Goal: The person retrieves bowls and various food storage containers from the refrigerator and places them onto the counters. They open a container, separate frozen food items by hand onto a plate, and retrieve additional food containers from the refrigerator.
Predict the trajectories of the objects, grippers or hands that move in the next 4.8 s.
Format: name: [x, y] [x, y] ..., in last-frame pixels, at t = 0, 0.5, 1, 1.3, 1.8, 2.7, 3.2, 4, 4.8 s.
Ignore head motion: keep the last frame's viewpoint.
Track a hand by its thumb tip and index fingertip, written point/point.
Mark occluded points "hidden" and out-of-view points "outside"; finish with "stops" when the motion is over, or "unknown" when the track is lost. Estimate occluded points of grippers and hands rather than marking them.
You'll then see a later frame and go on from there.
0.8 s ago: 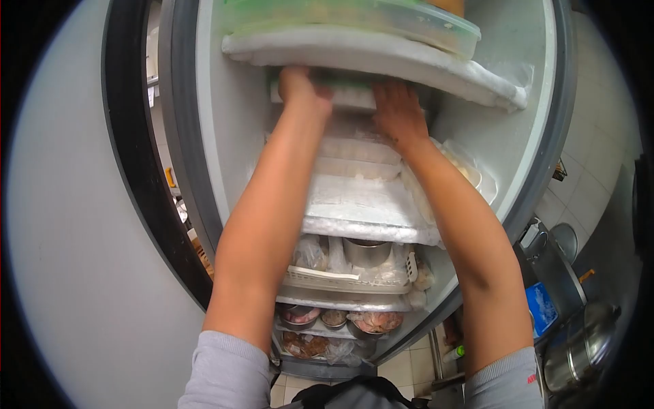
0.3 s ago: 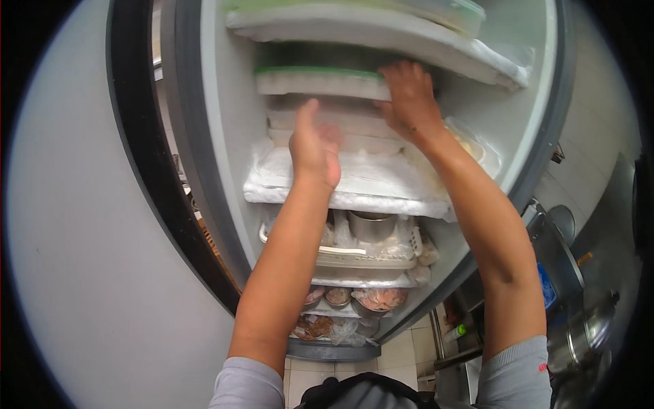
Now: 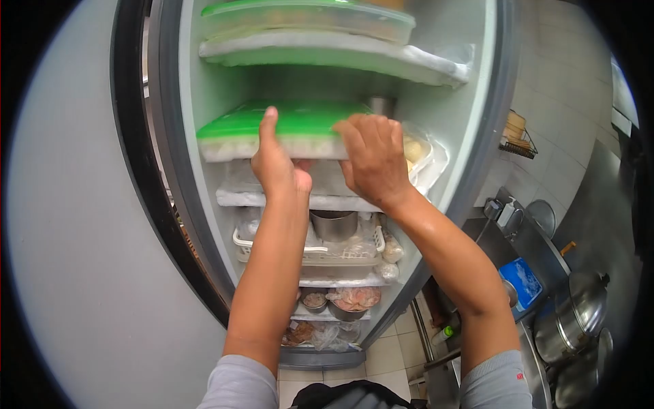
green-lidded food container: [286, 129] [444, 313] [503, 372] [522, 327] [526, 261] [524, 271] [524, 278] stops
clear lidded container of frozen dumplings: [322, 169] [322, 169] [322, 169] [322, 169] [322, 169] [322, 169] [322, 169] [322, 169] [302, 108]
left hand: [271, 103]/[278, 110] [349, 400]/[322, 334] [483, 390]/[477, 370] [512, 326]/[505, 314] [510, 242]/[507, 242] [508, 262]/[505, 258] [512, 278]/[513, 275] [280, 127]/[275, 137] [270, 88]/[271, 89]
right hand: [348, 143]/[341, 123] [514, 352]/[517, 282] [504, 403]/[501, 387] [528, 360]/[525, 348] [545, 277]/[542, 274] [523, 292]/[534, 288] [524, 293]/[531, 286] [509, 303]/[519, 273] [323, 115]/[324, 103]

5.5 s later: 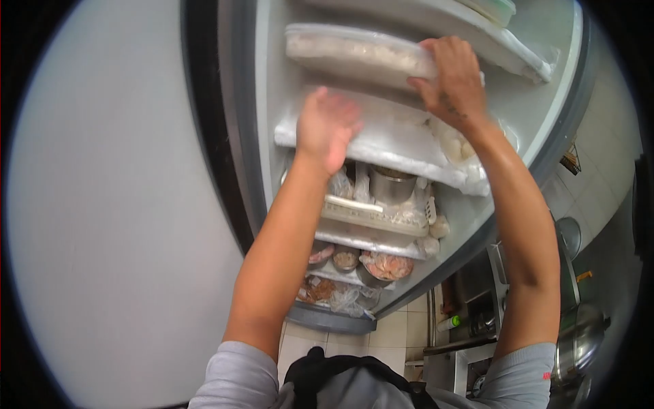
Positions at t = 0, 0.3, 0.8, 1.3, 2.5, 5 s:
clear lidded container of frozen dumplings: [368, 59] [437, 87] outside outside hidden [185, 225]
gray refrigerator door: [112, 204] [112, 204] [112, 204] [112, 204] [288, 399] [368, 152]
left hand: [323, 87]/[341, 94] [279, 63]/[366, 73] outside unknown
right hand: [417, 78]/[424, 44] [545, 153]/[589, 113] outside outside unknown

